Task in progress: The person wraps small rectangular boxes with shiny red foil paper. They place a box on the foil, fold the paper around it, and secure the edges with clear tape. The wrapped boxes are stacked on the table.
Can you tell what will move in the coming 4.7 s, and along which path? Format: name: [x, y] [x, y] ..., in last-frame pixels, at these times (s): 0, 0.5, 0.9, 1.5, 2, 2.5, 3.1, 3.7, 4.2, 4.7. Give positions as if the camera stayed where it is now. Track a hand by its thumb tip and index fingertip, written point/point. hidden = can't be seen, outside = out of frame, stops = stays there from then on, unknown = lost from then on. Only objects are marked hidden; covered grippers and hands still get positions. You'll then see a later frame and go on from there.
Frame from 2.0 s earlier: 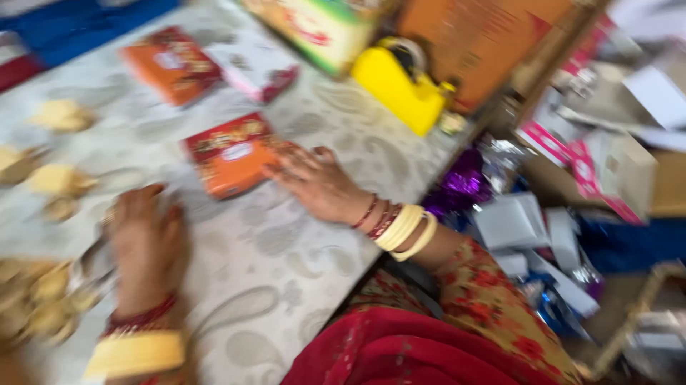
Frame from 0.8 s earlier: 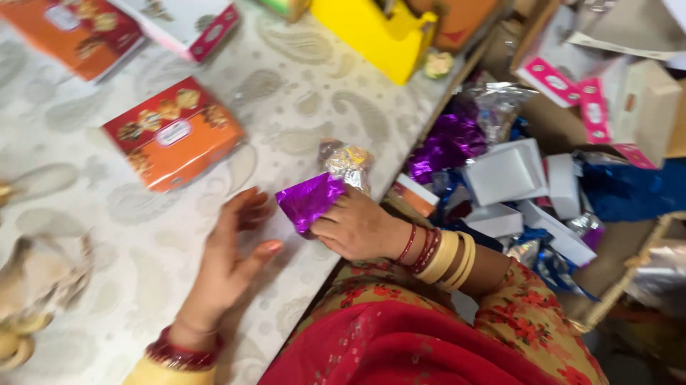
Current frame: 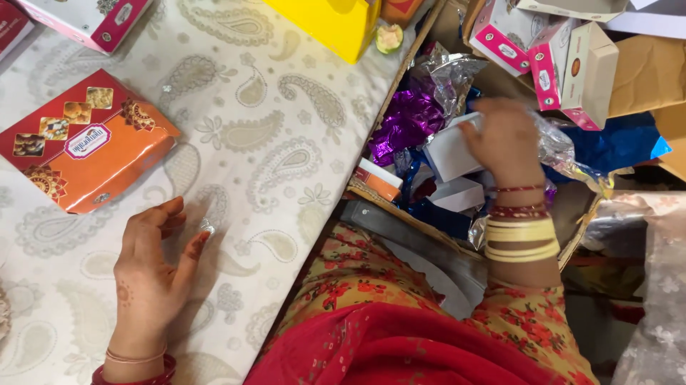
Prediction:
small purple and silver foil piece: [560, 152] [540, 183] stops
bunch of blue, purple and silver foil scraps: hidden hidden [401, 133] [395, 127] [398, 140] [398, 140] [398, 144] [398, 140] [394, 151] [398, 144]
small white box tray: [453, 150] [433, 156] stops
cream patterned sweet box: hidden [440, 82] [440, 82] [440, 82] [449, 88] [472, 108] [452, 95] stops
left hand: [204, 235]/[174, 205] [207, 243]/[194, 215] [212, 241]/[204, 217] [210, 252]/[205, 228] [211, 256]/[207, 232] [207, 254]/[204, 227] [205, 254]/[203, 228] [200, 256]/[199, 232] [196, 257]/[194, 235] [189, 257]/[185, 234]
right hand: [461, 126]/[477, 111] [408, 128]/[404, 121] [368, 167]/[361, 163] [374, 146]/[381, 142] [417, 118]/[410, 89] [487, 98]/[501, 78] [402, 107]/[404, 84] [404, 106]/[398, 95] [404, 98]/[414, 76] [408, 105]/[404, 95]

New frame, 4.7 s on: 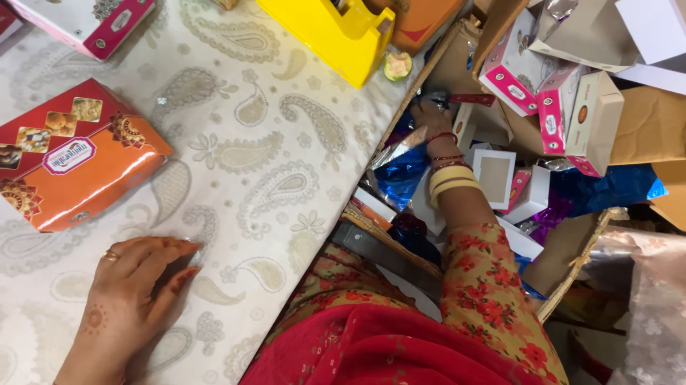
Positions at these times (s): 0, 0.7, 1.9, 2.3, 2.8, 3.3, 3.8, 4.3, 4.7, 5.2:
red foil sheet with holographic silver back: hidden hidden hidden hidden hidden [475, 111] [410, 163] [330, 170] [293, 174] [289, 179]
bunch of blue, purple and silver foil scraps: [402, 160] [411, 150] [484, 116] [464, 163] [469, 146] [490, 162] stops
left hand: [191, 271]/[189, 247] [185, 272]/[186, 248] [188, 271]/[185, 245] [187, 272]/[182, 247] [188, 272]/[188, 244] [187, 270]/[184, 245] [221, 280]/[243, 273] [277, 298]/[282, 265] [255, 278]/[276, 243] [251, 270]/[259, 249]
right hand: [416, 123]/[412, 113] [443, 108]/[442, 94] [524, 131]/[557, 126] [411, 212]/[422, 195] [412, 146]/[414, 132] [509, 135]/[504, 135] [400, 215]/[395, 211] [353, 258]/[342, 249] [328, 265]/[307, 242] [397, 186]/[394, 162]

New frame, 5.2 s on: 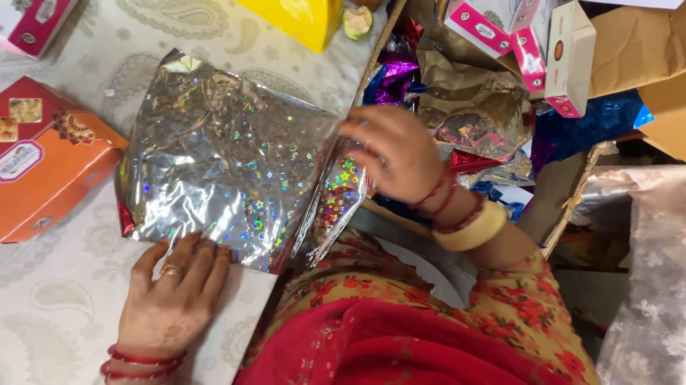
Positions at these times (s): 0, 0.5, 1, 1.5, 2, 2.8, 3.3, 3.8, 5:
red foil sheet with holographic silver back: [236, 166] [235, 191] [260, 197] [260, 201] [263, 215] [235, 227] [285, 250] [267, 224] [255, 228]
plain red foil sheet with silver back: hidden hidden hidden hidden hidden hidden [423, 103] [474, 156] [434, 77]
left hand: [214, 268]/[220, 245] [178, 254]/[130, 242] [166, 265]/[117, 246] [181, 258]/[202, 252] [211, 260]/[207, 272] [247, 269]/[234, 275] [184, 264]/[182, 266] [148, 253]/[159, 244] [149, 261]/[155, 257]
right hand: [353, 157]/[344, 132] [314, 151]/[313, 105] [338, 138]/[336, 115] [334, 169]/[325, 122] [338, 151]/[328, 126] [269, 275]/[256, 256] [477, 68]/[468, 47] [528, 107]/[528, 90] [375, 131]/[384, 128]

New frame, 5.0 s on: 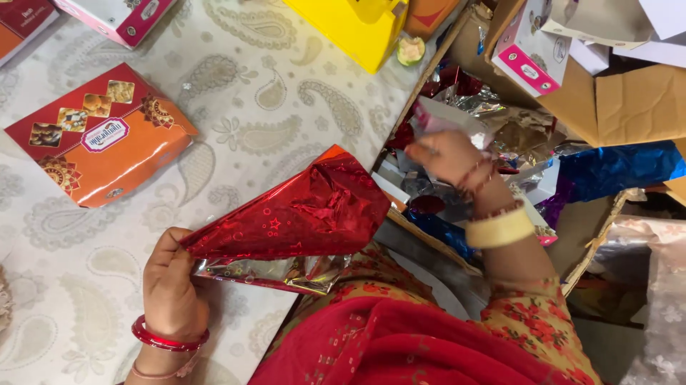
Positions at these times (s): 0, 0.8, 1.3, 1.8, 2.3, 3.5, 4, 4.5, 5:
orange and red sweet box: [103, 135] [103, 135] [103, 135] [103, 135] [103, 135] [123, 280] [166, 252] [102, 259] [102, 259]
red foil sheet with holographic silver back: [295, 225] [147, 264] outside outside [98, 368] [207, 307] [164, 287] [122, 311] [59, 295]
left hand: [190, 243]/[196, 241] [83, 268]/[52, 252] outside outside [133, 296]/[55, 261] [13, 313]/outside [4, 310]/outside [103, 353]/[65, 347] [89, 303]/[73, 295]
right hand: [409, 151]/[416, 149] [232, 201]/[205, 203] [56, 296]/outside [220, 367]/outside [118, 156]/[73, 100] [120, 252]/[68, 212] [150, 217]/[124, 201] [86, 185]/[49, 151] [121, 260]/[77, 237]

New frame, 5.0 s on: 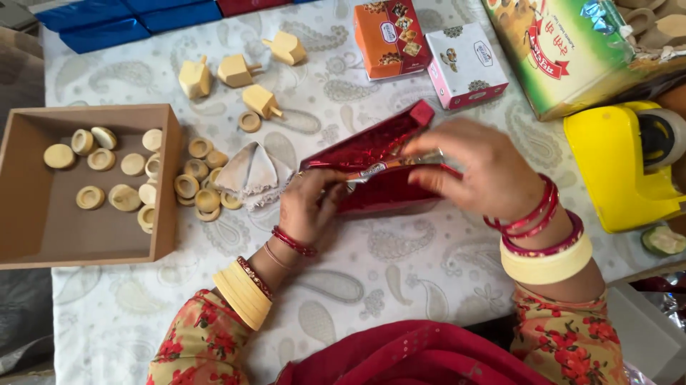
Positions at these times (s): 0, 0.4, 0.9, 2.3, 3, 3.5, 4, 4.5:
orange and red sweet box: [373, 171] [360, 148] [358, 142] [370, 143] hidden hidden hidden hidden
red foil sheet with holographic silver back: [381, 171] [366, 165] [368, 157] [389, 161] [378, 168] [370, 170] [380, 166] [380, 163]
left hand: [342, 190]/[344, 179] [327, 168]/[318, 154] [315, 161]/[310, 146] [373, 217]/[381, 177] [374, 220]/[382, 179] [367, 210]/[379, 179] [316, 128]/[308, 90] [309, 125]/[319, 107]
right hand: [411, 180]/[412, 152] [383, 197]/[368, 168] [374, 182]/[366, 117] [392, 113]/[403, 100] [390, 122]/[395, 123] [394, 180]/[386, 173] [397, 204]/[387, 170] [401, 203]/[390, 168]

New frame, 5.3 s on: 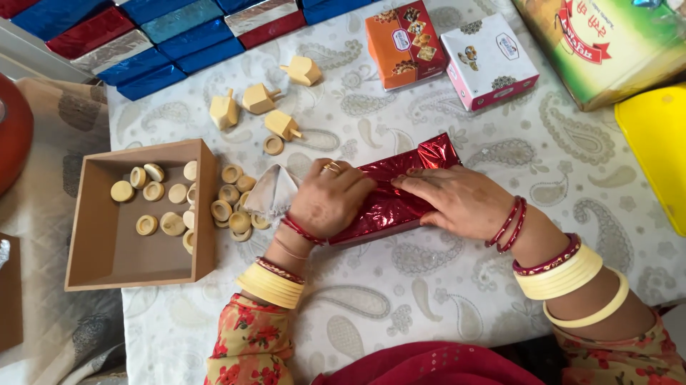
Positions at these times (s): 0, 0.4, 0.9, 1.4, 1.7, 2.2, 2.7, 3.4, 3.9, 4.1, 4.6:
red foil sheet with holographic silver back: [388, 195] [388, 193] [385, 196] [379, 199] [376, 202] [367, 203] [371, 202] [371, 210] [370, 200] [372, 200] [375, 194]
left hand: [358, 196]/[371, 184] [368, 195]/[376, 181] [367, 192]/[371, 184] [363, 192]/[364, 185] [358, 194]/[359, 186] [338, 185]/[340, 175] [353, 201]/[356, 193] [362, 192]/[363, 185] [361, 194]/[365, 188] stops
right hand: [422, 226]/[397, 181] [420, 221]/[394, 181] [414, 221]/[390, 187] [411, 223]/[387, 186] [410, 225]/[386, 188] [407, 226]/[381, 188] [407, 228]/[379, 185] [391, 251]/[366, 215] [379, 230]/[366, 199] [384, 228]/[380, 197] [394, 221]/[388, 181]

